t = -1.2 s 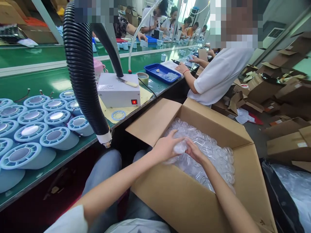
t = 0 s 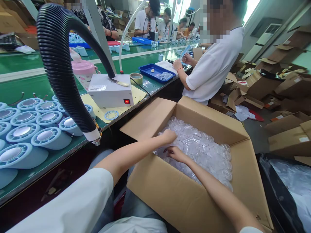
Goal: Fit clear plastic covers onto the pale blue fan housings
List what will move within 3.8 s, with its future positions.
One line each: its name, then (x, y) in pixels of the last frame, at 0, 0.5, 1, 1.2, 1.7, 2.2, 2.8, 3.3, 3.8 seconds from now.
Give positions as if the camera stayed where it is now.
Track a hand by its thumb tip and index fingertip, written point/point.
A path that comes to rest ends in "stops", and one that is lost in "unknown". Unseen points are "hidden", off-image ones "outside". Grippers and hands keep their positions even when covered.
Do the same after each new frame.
crumpled bunch of thin clear plastic film: (166, 144) (176, 139) (170, 144) (165, 150) (169, 143) (151, 162) (109, 191) (117, 186) (105, 189)
right hand: (163, 151)/(162, 149) (194, 130)/(191, 133) (182, 137)/(184, 140) (177, 140)/(179, 139) (179, 136)/(180, 137) (162, 143)/(161, 144) unknown

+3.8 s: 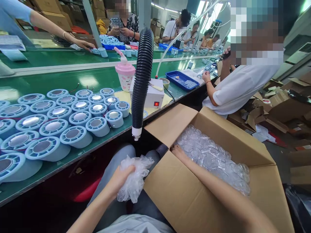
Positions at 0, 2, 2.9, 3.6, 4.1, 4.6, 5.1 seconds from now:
crumpled bunch of thin clear plastic film: (134, 177) (182, 155) (185, 167) (188, 156) (189, 153) (192, 149) (187, 156)
left hand: (137, 167)/(137, 167) (189, 145)/(186, 148) (184, 161)/(188, 157) (186, 152)/(188, 156) (186, 148)/(187, 151) (188, 140)/(191, 141) (190, 154)/(189, 142)
right hand: (165, 152)/(165, 151) (190, 138)/(189, 138) (181, 139)/(182, 141) (187, 131)/(187, 132) unknown

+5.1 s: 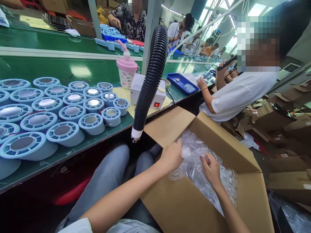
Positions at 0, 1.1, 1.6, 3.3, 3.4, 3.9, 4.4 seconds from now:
crumpled bunch of thin clear plastic film: (185, 161) (166, 149) (180, 165) (188, 156) (189, 157) (187, 154) (185, 155)
left hand: (187, 159)/(187, 147) (167, 141)/(164, 141) (185, 158)/(184, 150) (188, 153)/(183, 154) (188, 155)/(184, 156) (188, 153)/(186, 149) (186, 152)/(183, 150)
right hand: (199, 156)/(199, 161) (184, 153)/(186, 153) (191, 149)/(192, 151) (189, 138)/(190, 137) (190, 139)/(191, 139) (188, 139)/(188, 139) unknown

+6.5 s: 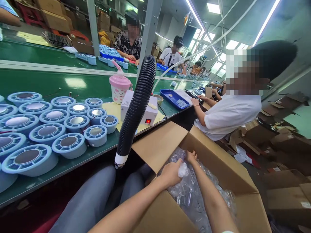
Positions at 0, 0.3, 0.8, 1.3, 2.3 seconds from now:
crumpled bunch of thin clear plastic film: (181, 177) (182, 173) (183, 174) (187, 162) (186, 186)
left hand: (180, 177)/(182, 164) (180, 175)/(181, 155) (180, 178)/(180, 175) (184, 174)/(186, 161) (186, 183)/(188, 181)
right hand: (183, 151)/(184, 149) (183, 157)/(183, 156) (187, 152)/(188, 151) (195, 146)/(194, 147) (197, 158)/(199, 158)

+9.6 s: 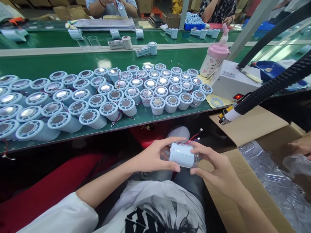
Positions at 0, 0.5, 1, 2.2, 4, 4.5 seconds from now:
pale blue fan housing: (182, 155) (183, 160) (184, 162) (188, 161) (111, 55) (111, 55)
clear plastic cover: (187, 156) (187, 161) (189, 164) (191, 161) (111, 55) (111, 55)
left hand: (182, 172)/(187, 141) (179, 182)/(190, 146) (177, 184)/(191, 148) (183, 182)/(190, 143) (132, 86)/(117, 90) (138, 123)/(130, 111)
right hand: (190, 169)/(190, 153) (193, 167)/(191, 152) (198, 154)/(192, 155) (194, 175)/(194, 151) unknown

